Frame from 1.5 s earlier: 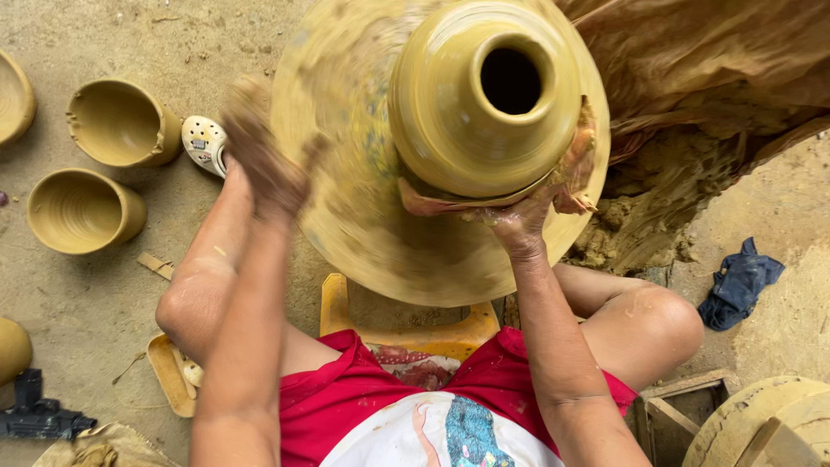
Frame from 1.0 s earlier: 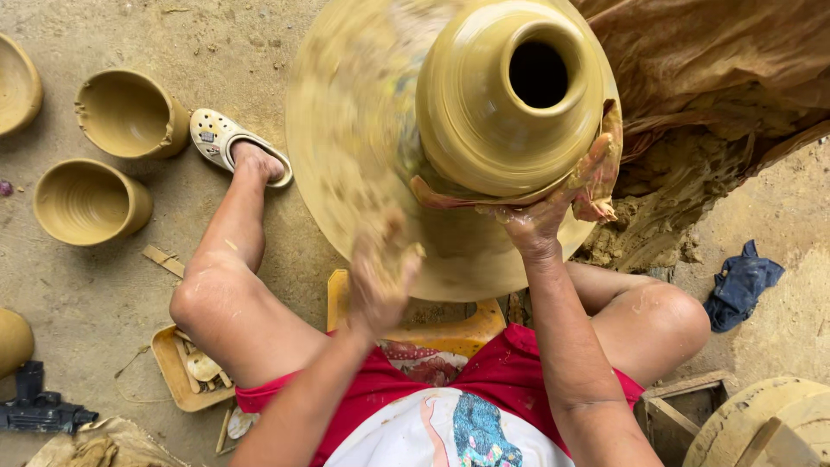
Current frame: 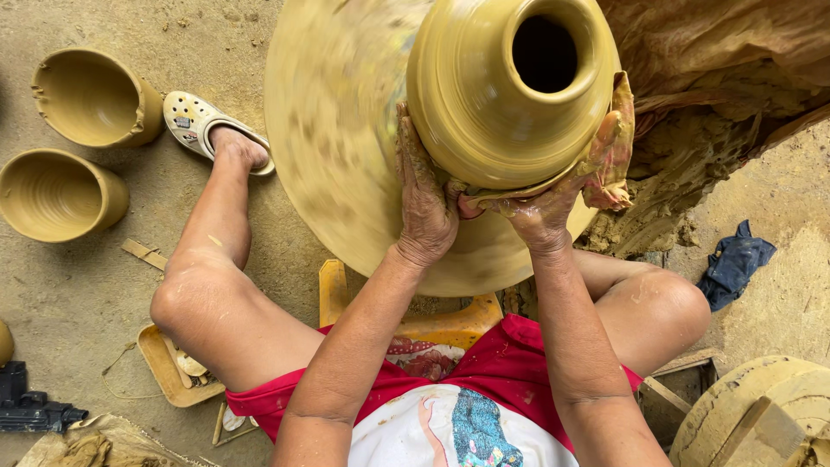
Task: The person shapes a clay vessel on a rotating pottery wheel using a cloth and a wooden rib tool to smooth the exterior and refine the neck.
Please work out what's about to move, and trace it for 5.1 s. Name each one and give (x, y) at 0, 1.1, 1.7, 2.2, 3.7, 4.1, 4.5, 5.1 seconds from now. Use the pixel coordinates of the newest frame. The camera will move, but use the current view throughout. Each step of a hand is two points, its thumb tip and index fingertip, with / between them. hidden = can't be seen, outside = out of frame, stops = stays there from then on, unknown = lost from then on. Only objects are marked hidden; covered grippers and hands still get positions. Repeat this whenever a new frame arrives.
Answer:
clay-stained pink cloth: (611, 162) (610, 159) (616, 156) (618, 155) (620, 146) (623, 145) stops
left hand: (462, 171)/(407, 120) (462, 174)/(405, 124) (463, 172)/(404, 124) (477, 177)/(405, 122) (458, 170)/(405, 123) (452, 161)/(400, 116) stops
right hand: (478, 205)/(585, 133) (472, 210)/(603, 135) (482, 201)/(596, 135) (476, 199)/(582, 124) (479, 200)/(578, 121) (479, 202)/(585, 119) stops

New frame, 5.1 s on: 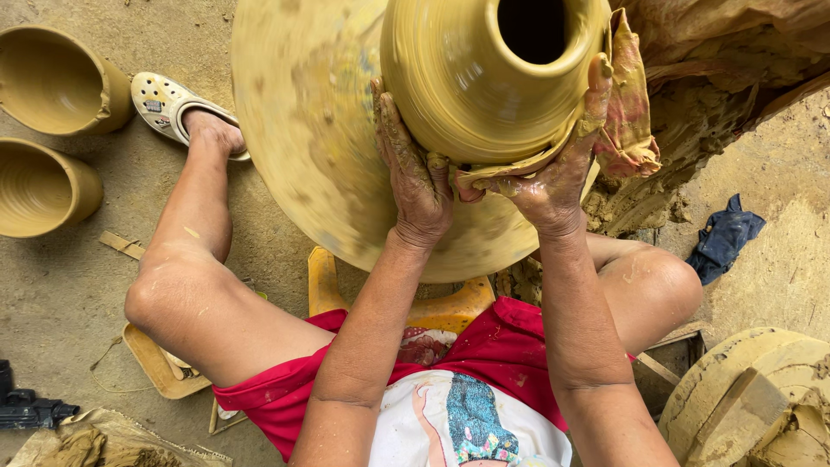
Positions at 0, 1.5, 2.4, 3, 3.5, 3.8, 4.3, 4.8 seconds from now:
left hand: (441, 145)/(384, 95) (357, 231)/(346, 226) unknown
right hand: (472, 191)/(589, 94) (469, 178)/(552, 76) (488, 196)/(598, 63) (474, 199)/(596, 70) (475, 199)/(601, 72) (473, 194)/(599, 74) stops

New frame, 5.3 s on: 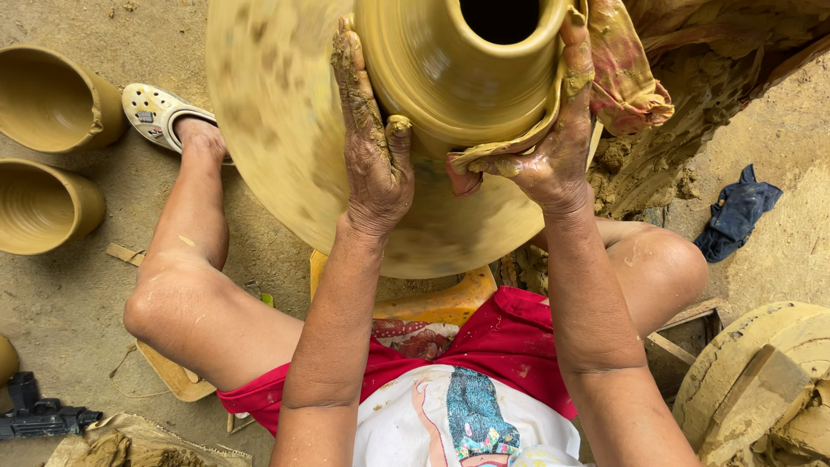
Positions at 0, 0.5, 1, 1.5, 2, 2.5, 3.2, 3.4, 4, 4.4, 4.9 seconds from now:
clay-stained pink cloth: (626, 84) (628, 86) (629, 82) (624, 78) (626, 74) (627, 70) (630, 69) (627, 68) (630, 64) stops
right hand: (458, 172)/(569, 38) (466, 176)/(577, 36) (467, 171)/(576, 29) (466, 172)/(571, 32) (458, 163)/(572, 24) (458, 163)/(574, 18) (457, 162)/(579, 18) (455, 162)/(580, 15) (451, 158)/(571, 8) (452, 159)/(577, 7) (454, 155)/(587, 9)

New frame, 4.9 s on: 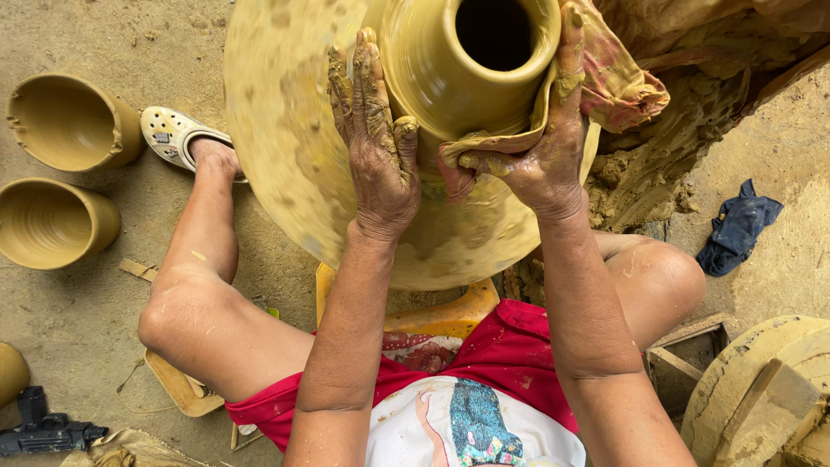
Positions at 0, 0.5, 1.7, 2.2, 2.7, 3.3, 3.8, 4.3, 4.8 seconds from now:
left hand: (423, 133)/(343, 63) (381, 114)/(280, 48) (434, 141)/(372, 62) (428, 130)/(374, 63) (425, 127)/(370, 65) (419, 123)/(372, 60) unknown
right hand: (454, 170)/(575, 36) (452, 172)/(576, 37) (463, 177)/(581, 33) (463, 168)/(557, 44) (460, 172)/(578, 29) (459, 168)/(574, 34) (455, 166)/(564, 30) (457, 173)/(571, 28) (457, 168)/(571, 33)

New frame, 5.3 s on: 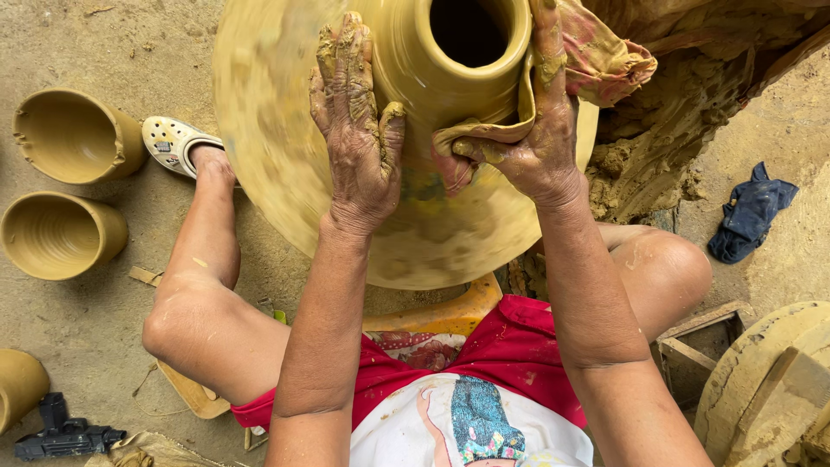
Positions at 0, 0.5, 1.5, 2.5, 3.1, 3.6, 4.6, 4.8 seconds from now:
clay-stained pink cloth: (603, 61) (601, 61) (603, 55) (599, 46) (578, 38) (586, 43) (595, 38) (597, 38)
right hand: (446, 157)/(537, 26) (446, 155)/(543, 21) (449, 148)/(543, 15) (445, 152)/(545, 1) (438, 143)/outside (439, 155)/outside stops

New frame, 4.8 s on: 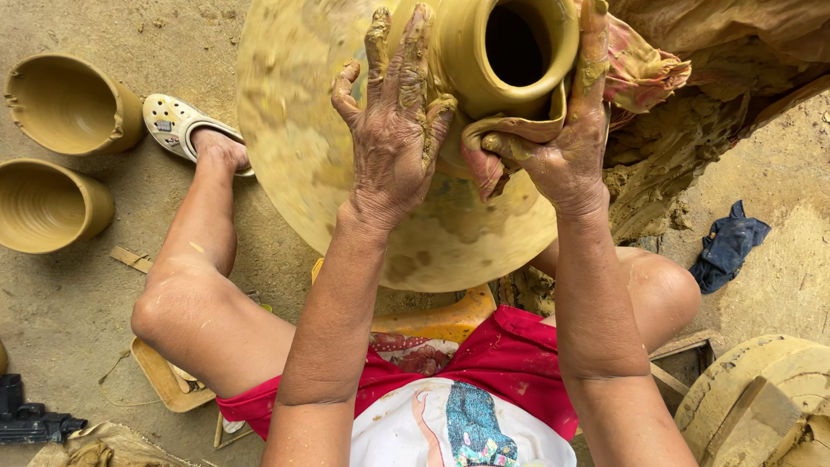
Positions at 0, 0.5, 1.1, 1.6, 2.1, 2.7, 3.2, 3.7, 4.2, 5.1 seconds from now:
wet clay vase: (489, 74) (471, 81) (477, 76) (498, 84) (489, 76) (482, 74) (473, 82) (475, 87) (480, 75) (491, 74)
clay-stained pink cloth: (638, 73) (643, 72) (650, 65) (654, 67) (644, 56) (629, 55) (800, 77) (531, 20) (528, 22) hidden
round pottery wheel: (423, 114) (423, 114) (431, 107) (423, 110) (423, 110) (423, 110) (415, 115) (430, 118) (417, 128) (414, 132)
left hand: (452, 106)/(423, 34) (369, 86)/(306, 28) (488, 338)/(492, 337) (467, 113)/(435, 13) (448, 101)/(415, 25) (442, 89)/(412, 16) (286, 150)/(233, 126) (366, 247)/(336, 246) (286, 164)/(217, 153) (296, 157)/(228, 166)
right hand: (471, 153)/(595, 21) (475, 158)/(597, 21) (481, 158)/(606, 1) (486, 150)/(605, 22) (477, 148)/(595, 2) (468, 146)/outside (675, 115)/(803, 7) (527, 2)/outside (529, 40)/outside outside

